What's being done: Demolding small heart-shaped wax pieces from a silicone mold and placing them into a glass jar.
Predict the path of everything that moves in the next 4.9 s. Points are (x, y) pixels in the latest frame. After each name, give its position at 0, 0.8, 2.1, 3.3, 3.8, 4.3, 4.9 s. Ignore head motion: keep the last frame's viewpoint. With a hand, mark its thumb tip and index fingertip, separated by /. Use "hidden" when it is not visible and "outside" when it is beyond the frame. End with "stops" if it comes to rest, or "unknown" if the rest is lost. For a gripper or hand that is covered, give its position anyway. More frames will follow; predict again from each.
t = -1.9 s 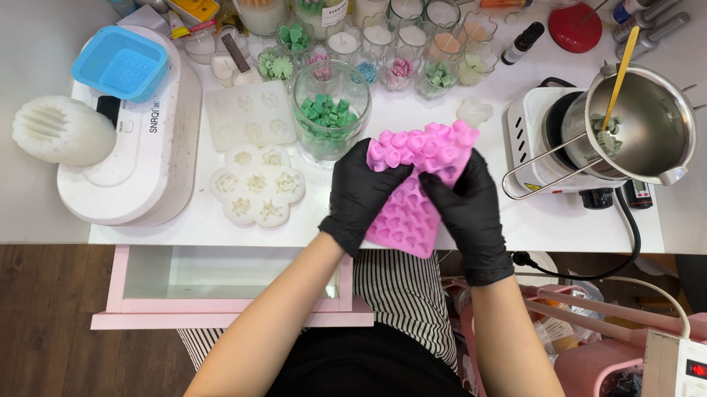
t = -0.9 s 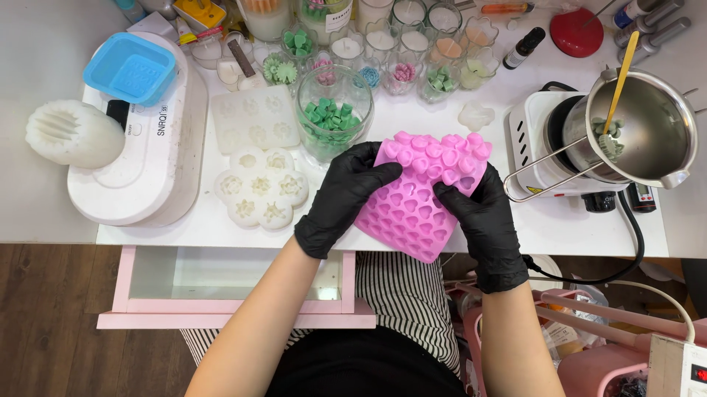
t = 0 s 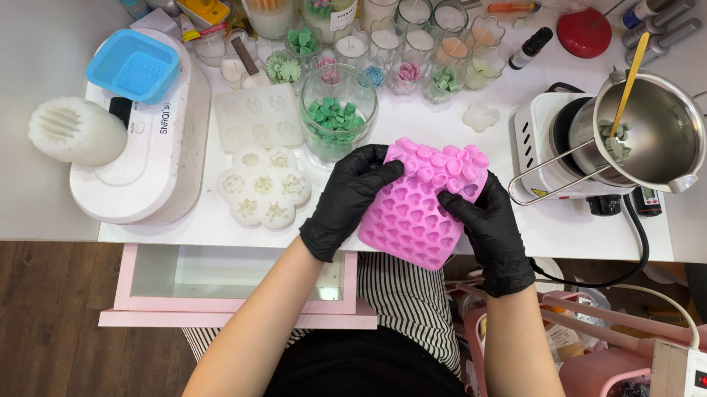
pink silicone heart mold: (420, 203) (415, 208) (412, 207) (408, 202) (409, 203) (410, 204) (404, 203)
left hand: (400, 172)/(404, 161) (391, 177)/(394, 164) (403, 185)/(403, 164) (401, 176)/(396, 159) (403, 184)/(397, 156) (399, 181)/(384, 152) (387, 180)/(386, 155)
right hand: (446, 201)/(454, 166) (438, 208)/(447, 172) (427, 194)/(437, 161) (420, 195)/(427, 156) (420, 183)/(436, 148) (431, 190)/(436, 164) (473, 178)/(452, 168)

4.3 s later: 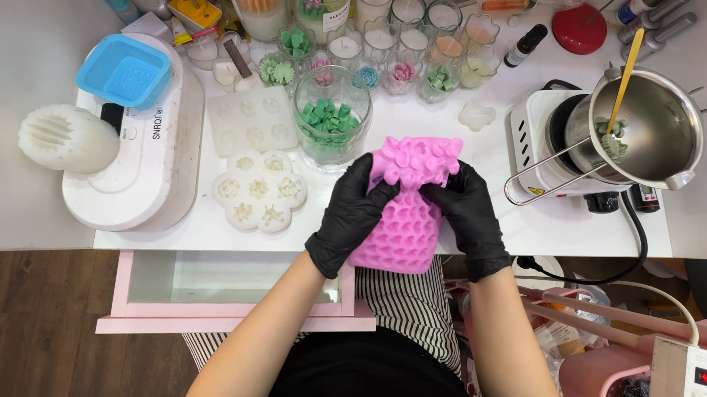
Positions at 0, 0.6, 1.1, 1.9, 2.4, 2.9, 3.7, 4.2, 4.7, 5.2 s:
left hand: (393, 184)/(378, 155) (382, 183)/(380, 158) (392, 181)/(396, 164) (395, 182)/(390, 168) (390, 176)/(386, 162) (398, 178)/(391, 162) (389, 186)/(389, 160) (384, 181)/(374, 175) (391, 174)/(386, 166) (382, 180)/(384, 161)
right hand: (426, 192)/(430, 165) (468, 179)/(446, 169) (431, 187)/(440, 168) (426, 192)/(431, 163) (422, 186)/(431, 153) (411, 175)/(430, 146) (416, 183)/(428, 158) (410, 185)/(420, 163) (418, 192)/(425, 167) (418, 197)/(425, 170)

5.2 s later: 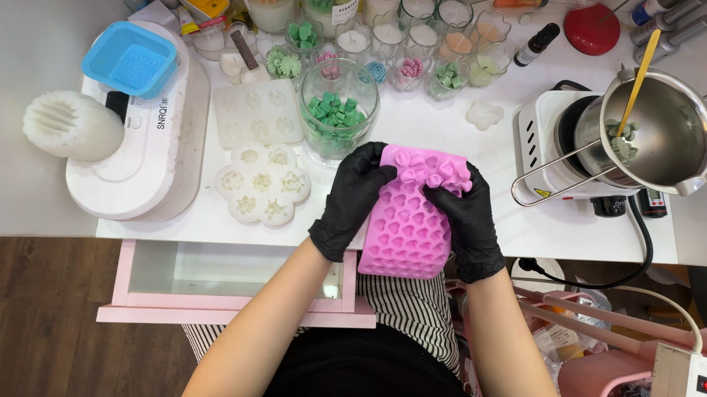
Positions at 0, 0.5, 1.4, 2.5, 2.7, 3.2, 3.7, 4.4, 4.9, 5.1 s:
left hand: (390, 173)/(392, 154) (409, 167)/(402, 158) (408, 169)/(401, 158) (413, 176)/(418, 156) (409, 173)/(413, 156) (402, 178)/(405, 145) (407, 174)/(407, 155) (408, 163)/(405, 150) (419, 176)/(421, 159) (407, 166)/(404, 152)
right hand: (426, 191)/(434, 165) (424, 193)/(429, 166) (411, 175)/(420, 158) (416, 186)/(426, 162) (410, 190)/(415, 164) (411, 193)/(419, 158) (432, 180)/(432, 160) (422, 166)/(434, 148) (431, 165)/(441, 156) (428, 163)/(438, 155)

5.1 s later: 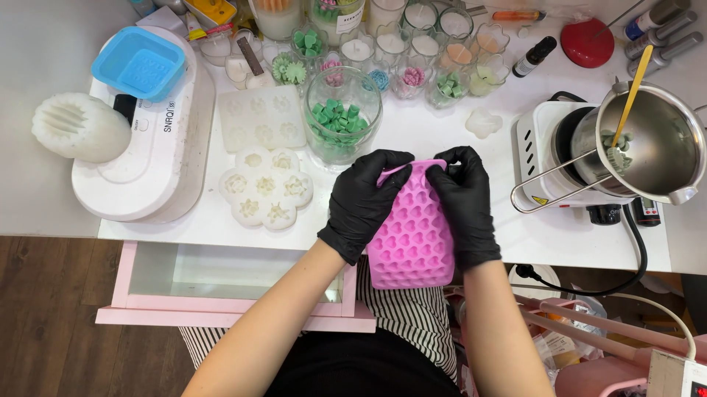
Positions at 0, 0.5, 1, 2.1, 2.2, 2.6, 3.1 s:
left hand: (410, 173)/(407, 158) (408, 172)/(406, 157) (410, 174)/(409, 160) (422, 184)/(422, 168) (415, 178)/(414, 165) (416, 175)/(414, 165) (406, 166)/(395, 145)
right hand: (429, 170)/(439, 162) (432, 188)/(445, 185) (432, 191)/(435, 172) (424, 194)/(434, 181) (427, 189)/(432, 170) (424, 193)/(430, 174) (446, 185)/(449, 158)

